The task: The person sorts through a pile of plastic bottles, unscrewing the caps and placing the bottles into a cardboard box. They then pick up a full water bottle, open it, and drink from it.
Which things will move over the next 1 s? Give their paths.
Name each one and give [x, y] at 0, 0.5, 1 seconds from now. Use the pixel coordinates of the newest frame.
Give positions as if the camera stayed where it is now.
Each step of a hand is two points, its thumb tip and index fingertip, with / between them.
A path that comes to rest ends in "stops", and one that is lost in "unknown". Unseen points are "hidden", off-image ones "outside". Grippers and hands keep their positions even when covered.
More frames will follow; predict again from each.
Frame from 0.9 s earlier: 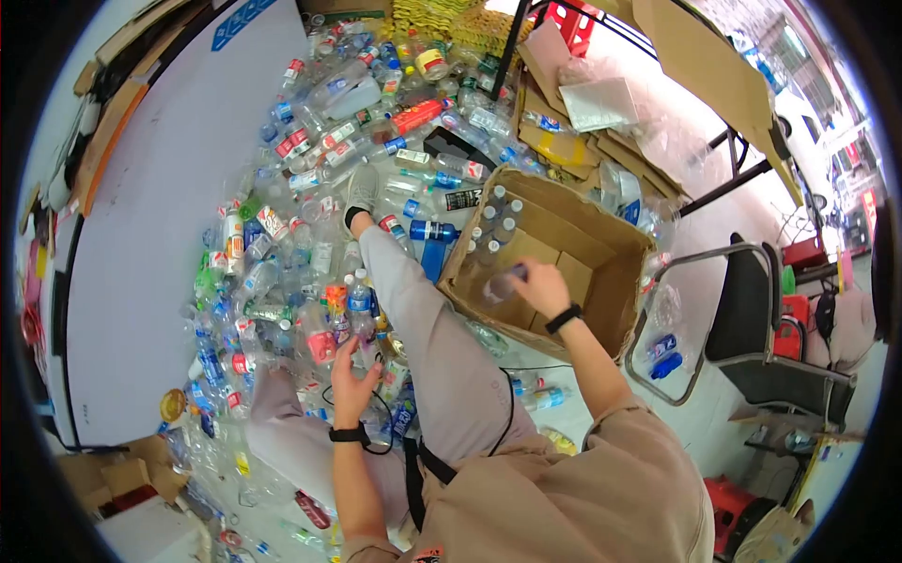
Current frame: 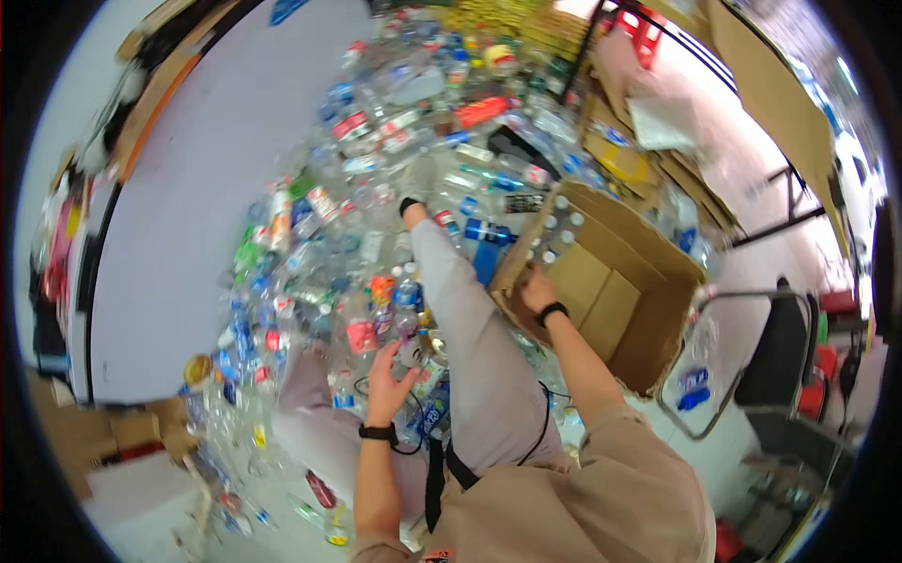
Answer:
left hand: [415, 369]/[399, 344] [367, 358]/[364, 355] [330, 366]/[328, 360]
right hand: [519, 280]/[530, 264] [411, 320]/[413, 322] [398, 354]/[415, 339]

